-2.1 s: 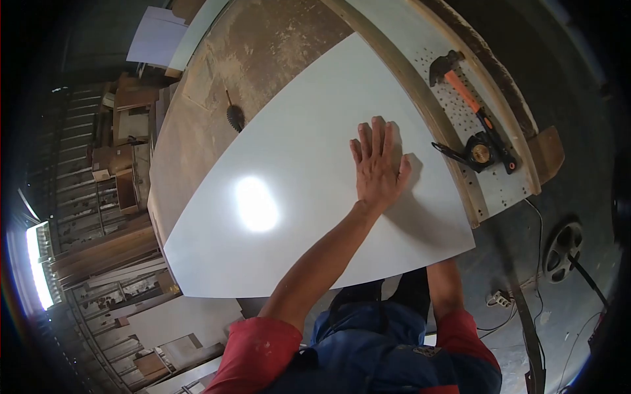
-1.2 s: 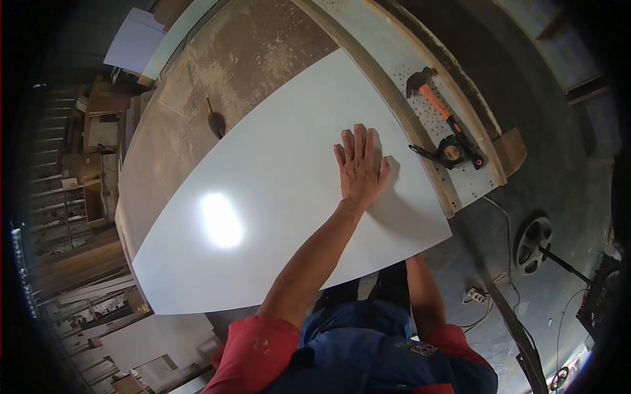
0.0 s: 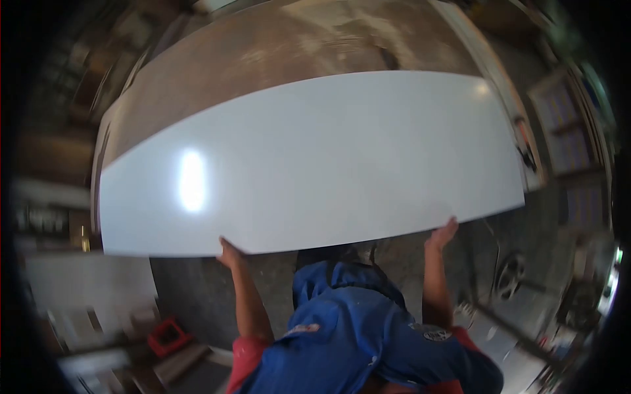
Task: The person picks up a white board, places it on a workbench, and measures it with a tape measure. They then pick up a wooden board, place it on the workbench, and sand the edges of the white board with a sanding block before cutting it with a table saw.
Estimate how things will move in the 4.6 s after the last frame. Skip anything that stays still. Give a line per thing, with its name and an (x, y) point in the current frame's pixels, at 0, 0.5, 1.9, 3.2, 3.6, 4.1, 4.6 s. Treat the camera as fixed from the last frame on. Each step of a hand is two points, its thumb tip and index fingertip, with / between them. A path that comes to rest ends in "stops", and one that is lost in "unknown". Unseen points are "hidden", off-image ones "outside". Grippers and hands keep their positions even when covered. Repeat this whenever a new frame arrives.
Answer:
large white board: (315, 165) (344, 150) (316, 151) (324, 132) (316, 139) (319, 128) (336, 113)
left hand: (221, 231)/(221, 236) (198, 246)/(190, 235) unknown
right hand: (454, 216)/(454, 212) (433, 215)/(434, 216) (430, 208)/(426, 206) (448, 198)/(457, 180) (444, 195)/(450, 175) (445, 180)/(450, 161) (443, 177)/(448, 158)

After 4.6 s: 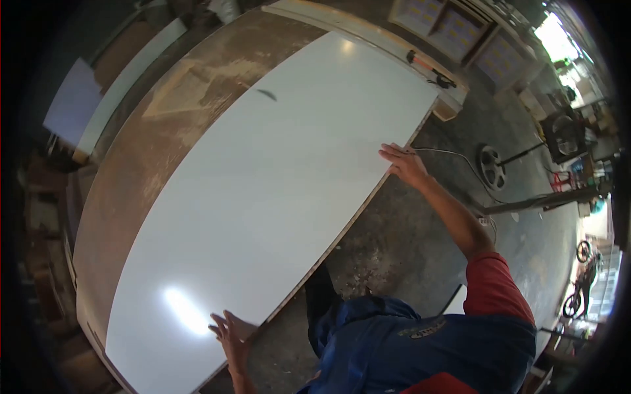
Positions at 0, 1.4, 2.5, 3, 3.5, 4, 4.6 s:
large white board: (258, 195) (264, 173) (237, 142) (247, 132) (230, 135) (217, 128) (211, 117)
left hand: (248, 334)/(226, 310) (252, 277)/(245, 245) (239, 256)/(227, 220) (239, 247)/(226, 212) (229, 240)/(216, 204) (215, 226)/(203, 191) (217, 214)/(208, 180)
right hand: (389, 168)/(382, 148) (388, 130)/(379, 112) (372, 111)/(360, 90) (370, 109)/(361, 89) (359, 103)/(350, 83) (344, 94)/(336, 75) (337, 90)/(329, 72)

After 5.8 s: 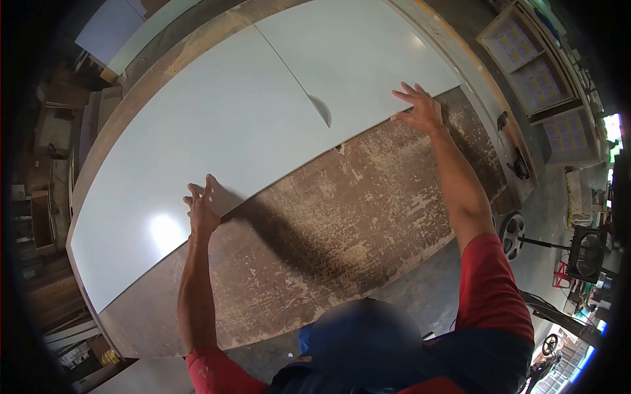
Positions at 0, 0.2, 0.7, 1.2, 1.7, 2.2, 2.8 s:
large white board: (207, 143) (204, 138) (191, 136) (185, 139) (180, 138) (173, 142) (173, 142)
smaller white board piece: hidden hidden (347, 53) (351, 50) (352, 47) (352, 37) outside
left hand: (210, 212)/(209, 175) (207, 206)/(207, 170) (204, 201)/(205, 164) (200, 196)/(199, 158) (190, 203)/(187, 173) (255, 275)/(235, 271) (255, 274)/(230, 269)
right hand: (396, 116)/(396, 89) (393, 111)/(393, 84) (388, 104)/(387, 78) (387, 103)/(386, 77) (392, 100)/(389, 77) (388, 90)/(383, 71) (332, 29)/(327, 16)

